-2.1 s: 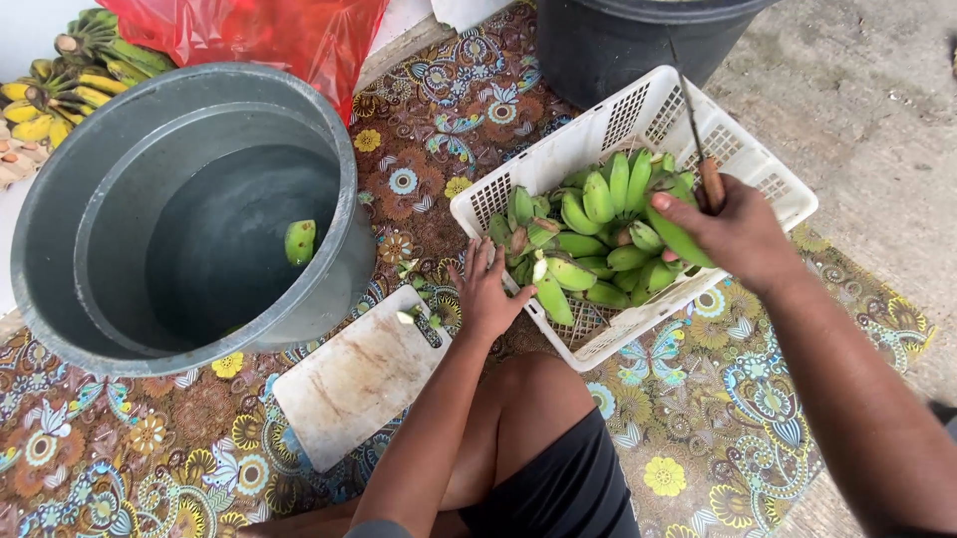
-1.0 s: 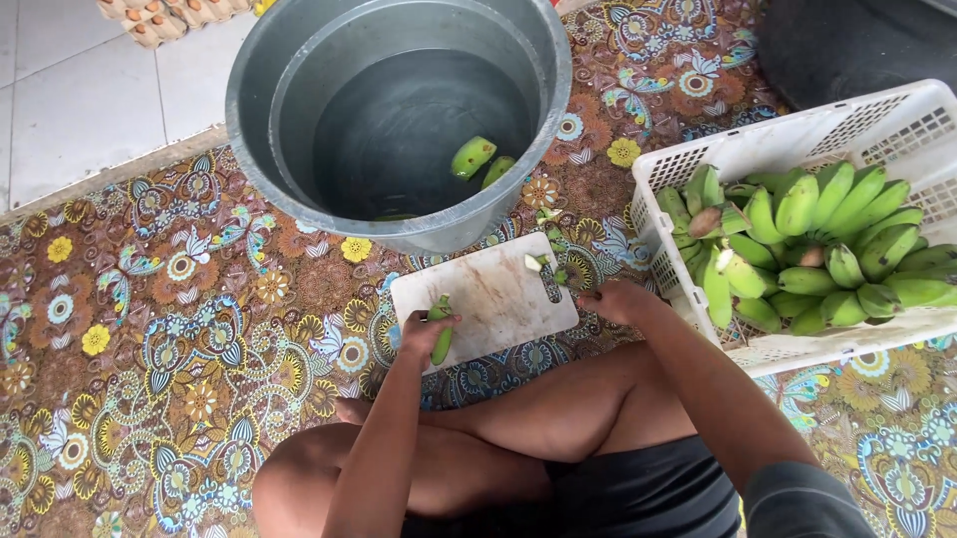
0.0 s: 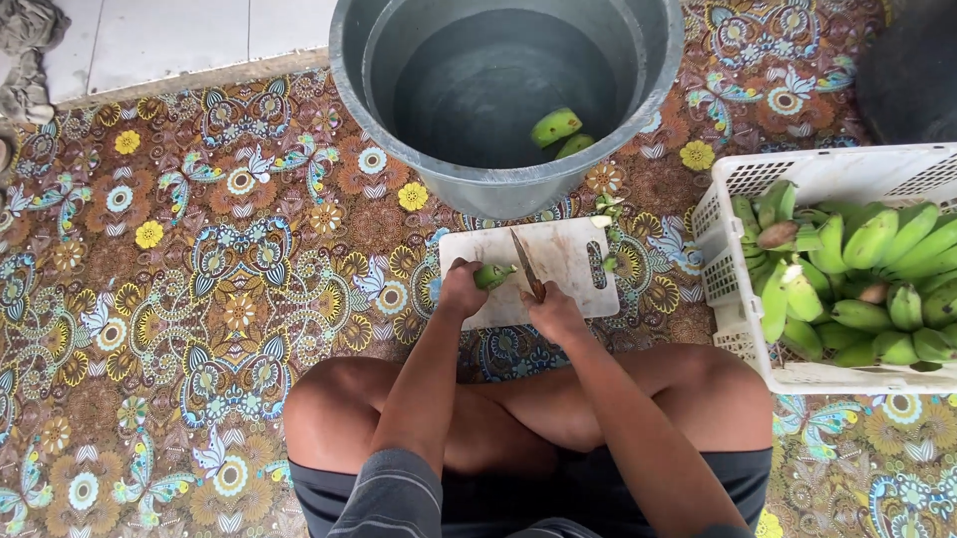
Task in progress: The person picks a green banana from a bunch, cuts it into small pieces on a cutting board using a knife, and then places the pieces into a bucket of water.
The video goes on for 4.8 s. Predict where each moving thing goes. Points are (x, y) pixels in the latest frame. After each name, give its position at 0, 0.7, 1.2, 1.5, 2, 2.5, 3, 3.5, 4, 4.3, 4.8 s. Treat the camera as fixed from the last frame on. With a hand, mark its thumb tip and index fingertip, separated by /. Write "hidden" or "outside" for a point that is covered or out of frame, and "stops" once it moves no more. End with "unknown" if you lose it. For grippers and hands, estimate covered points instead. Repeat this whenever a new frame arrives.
wooden-handled knife: (528, 269) (512, 279) (508, 286) stops
right hand: (527, 290)/(544, 290) (517, 309)/(520, 311) (515, 314)/(518, 321) (514, 316)/(518, 322) (512, 315)/(517, 321) (512, 317)/(515, 322) (508, 308)/(512, 311) (510, 317)/(513, 319) stops

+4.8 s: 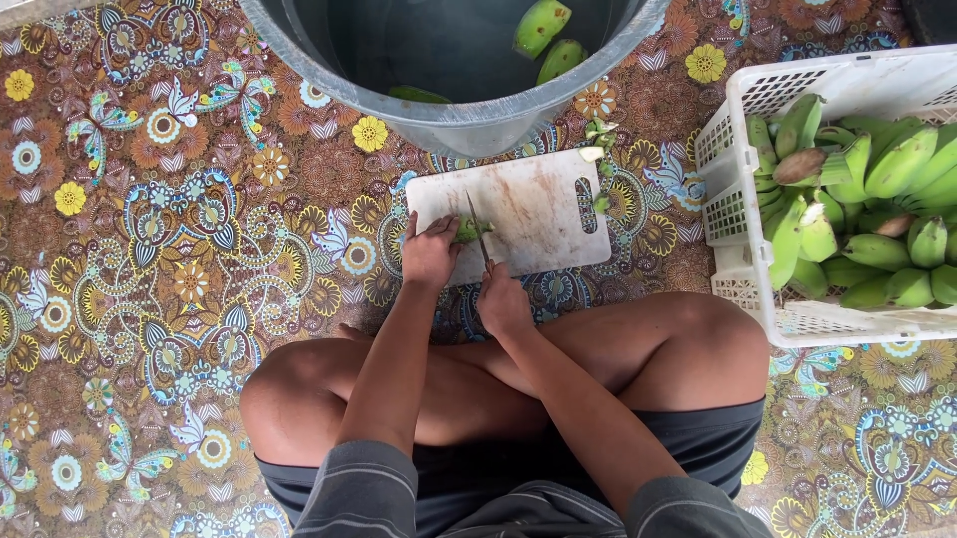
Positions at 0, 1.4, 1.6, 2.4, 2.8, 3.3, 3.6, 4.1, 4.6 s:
wooden-handled knife: (480, 236) (481, 254) (481, 241) (541, 218) (521, 223) (509, 214) (510, 219) (507, 221) (503, 225)
left hand: (460, 246)/(458, 219) (460, 245)/(455, 223) (461, 253)/(456, 232) (456, 225)/(437, 227) (460, 233)/(430, 214) (476, 246)/(467, 223) (465, 238)/(465, 222) (467, 243)/(470, 233) (469, 240)/(469, 224)
right hand: (488, 274)/(491, 280) (489, 281)/(492, 279) (487, 274)/(490, 275) (536, 250)/(540, 258) (516, 249)/(526, 258) (517, 241)/(521, 259) (518, 250)/(520, 267) stops

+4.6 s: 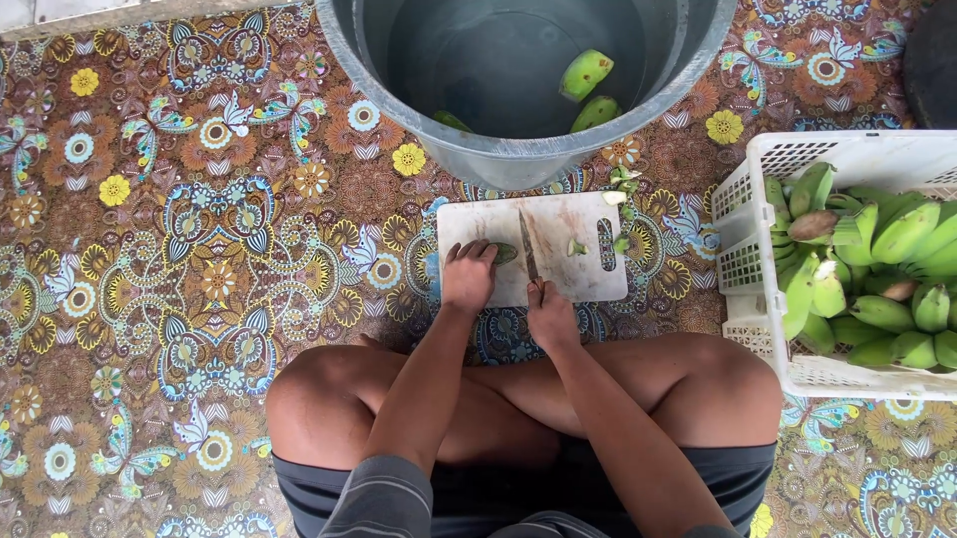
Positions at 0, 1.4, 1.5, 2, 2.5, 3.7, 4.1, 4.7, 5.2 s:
wooden-handled knife: (529, 254) (514, 260) (515, 261) (513, 263) (512, 260) (514, 263) (518, 273) (595, 247) outside
green banana: (499, 254) (500, 250) (500, 251) (500, 251) (500, 252) (500, 251) (497, 250) (504, 241) (541, 66)
left hand: (493, 266)/(495, 251) (495, 264)/(495, 248) (495, 265)/(495, 248) (496, 265)/(497, 249) (496, 266)/(497, 249) (496, 265)/(495, 248) (494, 263)/(492, 248) (506, 257)/(501, 211) (544, 82)/(532, 21)
right hand: (538, 281)/(536, 298) (520, 297)/(528, 299) (520, 297)/(528, 299) (518, 298)/(527, 302) (517, 298)/(526, 301) (519, 294)/(526, 301) (520, 304)/(530, 309) (564, 261)/(598, 270) (684, 34)/(713, 12)

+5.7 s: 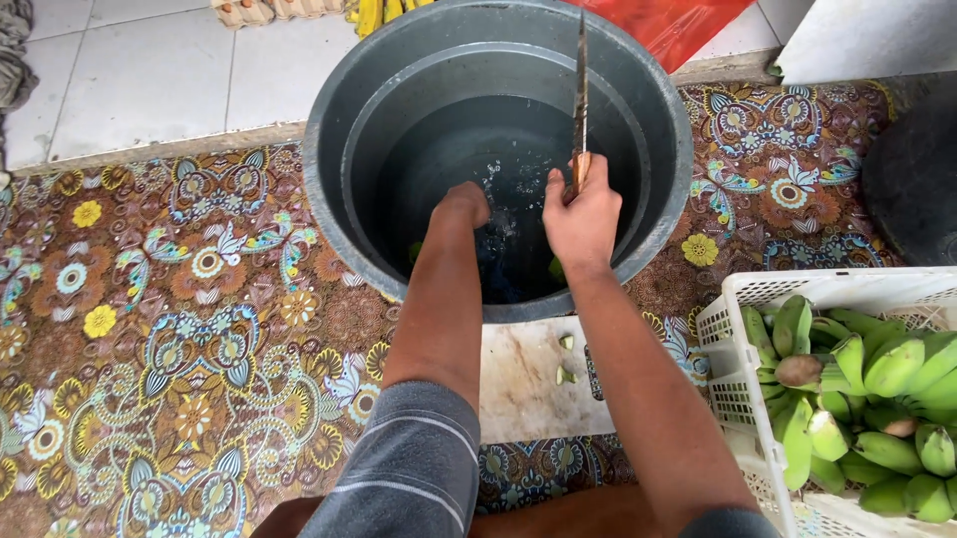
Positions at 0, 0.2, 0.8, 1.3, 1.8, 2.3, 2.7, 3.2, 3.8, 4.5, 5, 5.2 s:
wooden-handled knife: (580, 117) (577, 115) (575, 119) (564, 119) (582, 120) outside (910, 414) (943, 427) (942, 323) outside stops
bunch of green bananas: (808, 407) (808, 407) (808, 407) (808, 407) (808, 407) (808, 407) (810, 404) (788, 386) (794, 383) (806, 381) (788, 377) (791, 379)
left hand: (486, 216)/(478, 205) (461, 211)/(457, 211) (490, 218)/(481, 221) (483, 199)/(484, 207) (491, 169)/(481, 170) (600, 192)/(615, 187) (853, 440)/(803, 419) (830, 458)/(781, 406) (797, 426)/(794, 407) (857, 461)/(830, 423) (780, 411)/(781, 389) (780, 411)/(778, 392)
right hand: (558, 177)/(569, 171) (557, 176)/(568, 171) (554, 181)/(566, 174) (548, 177)/(559, 173) (571, 179)/(584, 163) (876, 391)/(888, 411) (836, 436)/(850, 452) (870, 449)/(879, 454) (853, 341)/(870, 358) (870, 343)/(882, 358) (860, 335)/(873, 357) (858, 337)/(875, 360)

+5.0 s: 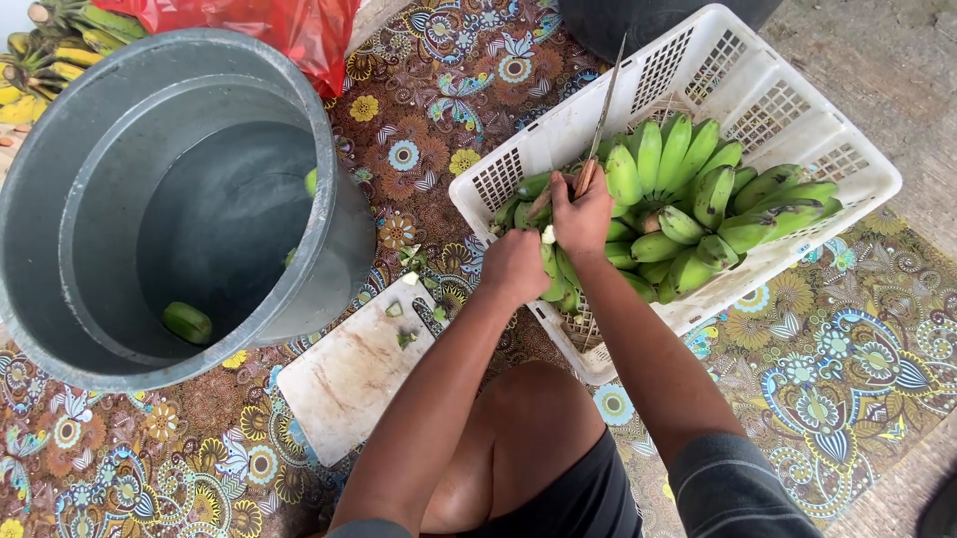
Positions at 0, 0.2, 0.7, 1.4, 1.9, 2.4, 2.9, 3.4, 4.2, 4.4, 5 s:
wooden-handled knife: (601, 123) (602, 123) (591, 130) (592, 124) (409, 312) (352, 370) (356, 381) stops
green banana: (541, 260) (536, 254) (537, 253) (408, 349) (357, 396) (341, 384) (342, 391) stops
bunch of green bananas: (546, 239) (547, 239) (546, 237) (564, 240) (566, 251) stops
left hand: (539, 274)/(535, 255) (534, 275)/(533, 259) (542, 277)/(534, 269) (428, 360)/(413, 322) (366, 415)/(349, 391) (347, 400)/(334, 382) stops
right hand: (553, 178)/(571, 189) (552, 180)/(571, 192) (544, 180)/(566, 192) (566, 178)/(590, 196) (420, 364)/(437, 331) (372, 396)/(385, 388) (375, 412)/(387, 403) (377, 412)/(388, 405) (386, 413)/(397, 390) (383, 419)/(396, 396) (380, 410)/(392, 405)

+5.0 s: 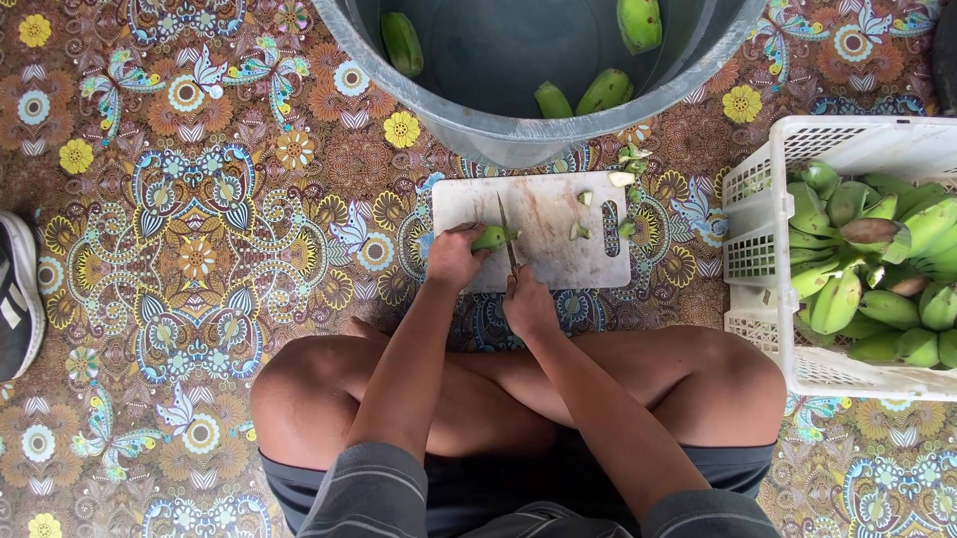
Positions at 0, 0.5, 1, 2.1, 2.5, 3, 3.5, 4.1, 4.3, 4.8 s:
wooden-handled knife: (508, 241) (506, 239) (507, 247) (536, 226) (535, 223) (574, 224) (533, 230) (612, 221) (554, 223) (511, 229)
green banana: (489, 239) (489, 239) (486, 237) (502, 228) (500, 237) (501, 230) (479, 217) (489, 226) stops
small banana tip: (580, 232) (580, 232) (580, 232) (580, 232) (580, 232) (580, 232) (580, 232) (625, 229) stops
small banana tip: (585, 197) (585, 197) (585, 197) (585, 197) (585, 197) (585, 197) (585, 197) (623, 201) (625, 215) (625, 215)
small banana tip: hidden hidden (519, 243) (544, 220) (548, 225) (548, 225) (548, 225) (627, 218) hidden hidden
left hand: (483, 254)/(482, 228) (484, 254)/(482, 229) (481, 256)/(481, 232) (497, 243)/(511, 218) (500, 254)/(499, 216) (512, 248)/(514, 221) (483, 230)/(468, 208) (480, 248)/(479, 218) (483, 241)/(480, 215) (487, 239)/(485, 217)
right hand: (514, 276)/(520, 278) (511, 272)/(513, 278) (510, 291)/(524, 276) (546, 265)/(560, 248) (542, 262)/(562, 244) (549, 254)/(563, 250) (530, 260)/(537, 260) (588, 248)/(618, 254) (549, 259)/(555, 266) (521, 269)/(527, 268)

